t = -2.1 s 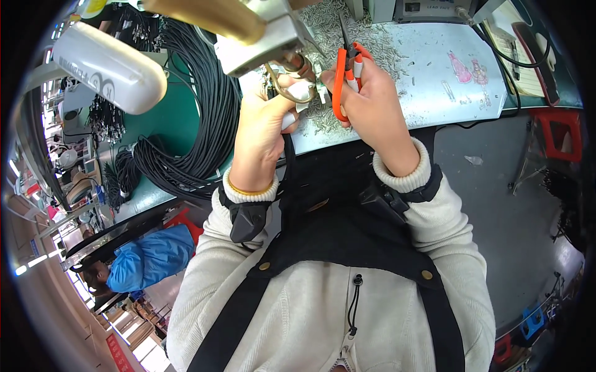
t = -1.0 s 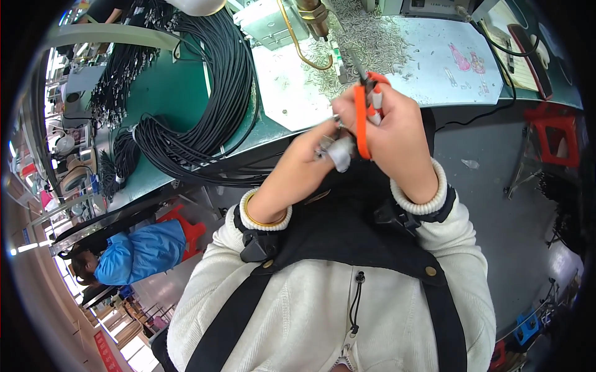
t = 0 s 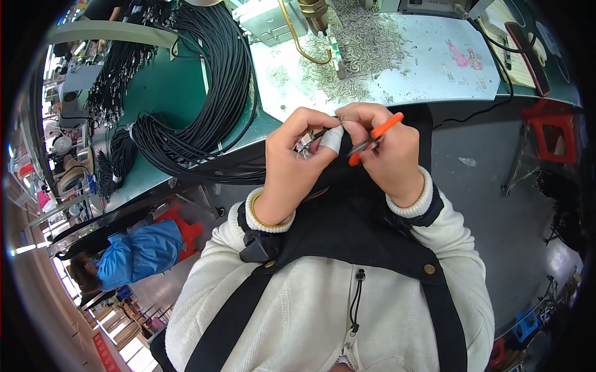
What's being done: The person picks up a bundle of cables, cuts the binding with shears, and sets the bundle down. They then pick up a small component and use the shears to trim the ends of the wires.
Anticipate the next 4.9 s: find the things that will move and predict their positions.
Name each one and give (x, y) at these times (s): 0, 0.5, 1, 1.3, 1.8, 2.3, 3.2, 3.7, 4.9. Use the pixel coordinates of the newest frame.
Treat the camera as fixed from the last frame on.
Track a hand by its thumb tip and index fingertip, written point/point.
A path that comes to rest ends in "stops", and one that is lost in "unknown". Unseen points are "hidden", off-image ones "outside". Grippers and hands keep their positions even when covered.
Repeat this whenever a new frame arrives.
orange-handled shears: (374, 139) (369, 145) (353, 141) (383, 84) (359, 44) (357, 44) (374, 113) (370, 150) (347, 139)
handful of black cables with metal connectors: (307, 143) (288, 130) (286, 120) (291, 71) (289, 60) (287, 61) (284, 129) (284, 132) (279, 126)
left hand: (333, 136)/(334, 123) (328, 127)/(328, 113) (326, 117)/(324, 104) (319, 69)/(319, 65) (318, 60)/(315, 59) (318, 61)/(316, 57) (317, 135)/(321, 122) (320, 126)/(315, 119) (319, 117)/(317, 103)
right hand: (350, 126)/(351, 116) (349, 143)/(367, 140) (340, 143)/(364, 149) (355, 91)/(367, 104) (340, 50)/(344, 57) (341, 50)/(342, 56) (342, 122)/(346, 113) (338, 126)/(343, 112) (333, 142)/(356, 142)

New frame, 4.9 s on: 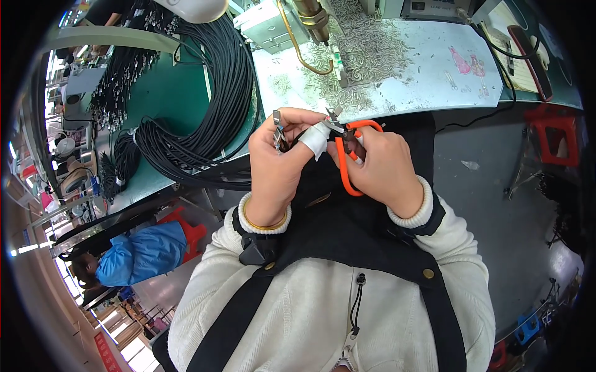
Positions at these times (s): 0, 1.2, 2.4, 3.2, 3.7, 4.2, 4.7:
orange-handled shears: (349, 147) (357, 57) (375, 120) (367, 131) (366, 138) (357, 135) (360, 52)
handful of black cables with metal connectors: (281, 136) (298, 125) (277, 138) (303, 148) (285, 131) (287, 109) (295, 129)
left hand: (321, 127)/(319, 112) (323, 69)/(313, 67) (322, 133)/(321, 121) (324, 139)/(323, 125) (322, 129)/(322, 116) (320, 111)/(322, 102) (319, 66)/(321, 62)
right hand: (335, 150)/(358, 150) (342, 62)/(341, 62) (348, 119)/(356, 114) (343, 114)/(344, 118) (342, 135)/(357, 131) (342, 139)/(360, 145) (342, 56)/(346, 61)

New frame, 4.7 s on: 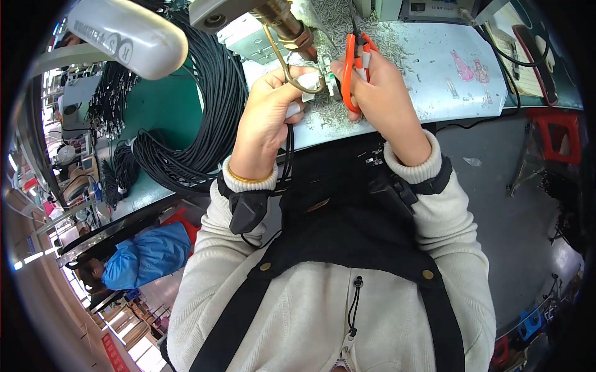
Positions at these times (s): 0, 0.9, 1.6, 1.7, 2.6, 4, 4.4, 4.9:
orange-handled shears: (355, 60) (360, 66) (373, 161) (357, 171) (384, 129) (357, 58) stops
handful of black cables with metal connectors: (289, 144) (290, 146) (288, 155) (289, 157) (301, 156) (290, 143) stops
left hand: (311, 77)/(314, 72) (308, 89)/(313, 84) (317, 149)/(314, 136) (312, 149)/(311, 138) (321, 154)/(319, 141) (313, 77)/(316, 71) (312, 81)/(311, 78) (315, 83)/(315, 76)
right hand: (336, 66)/(340, 69) (339, 72)/(341, 76) (339, 136)/(345, 122) (332, 145)/(337, 132) (341, 132)/(340, 133) (341, 66)/(342, 71) stops

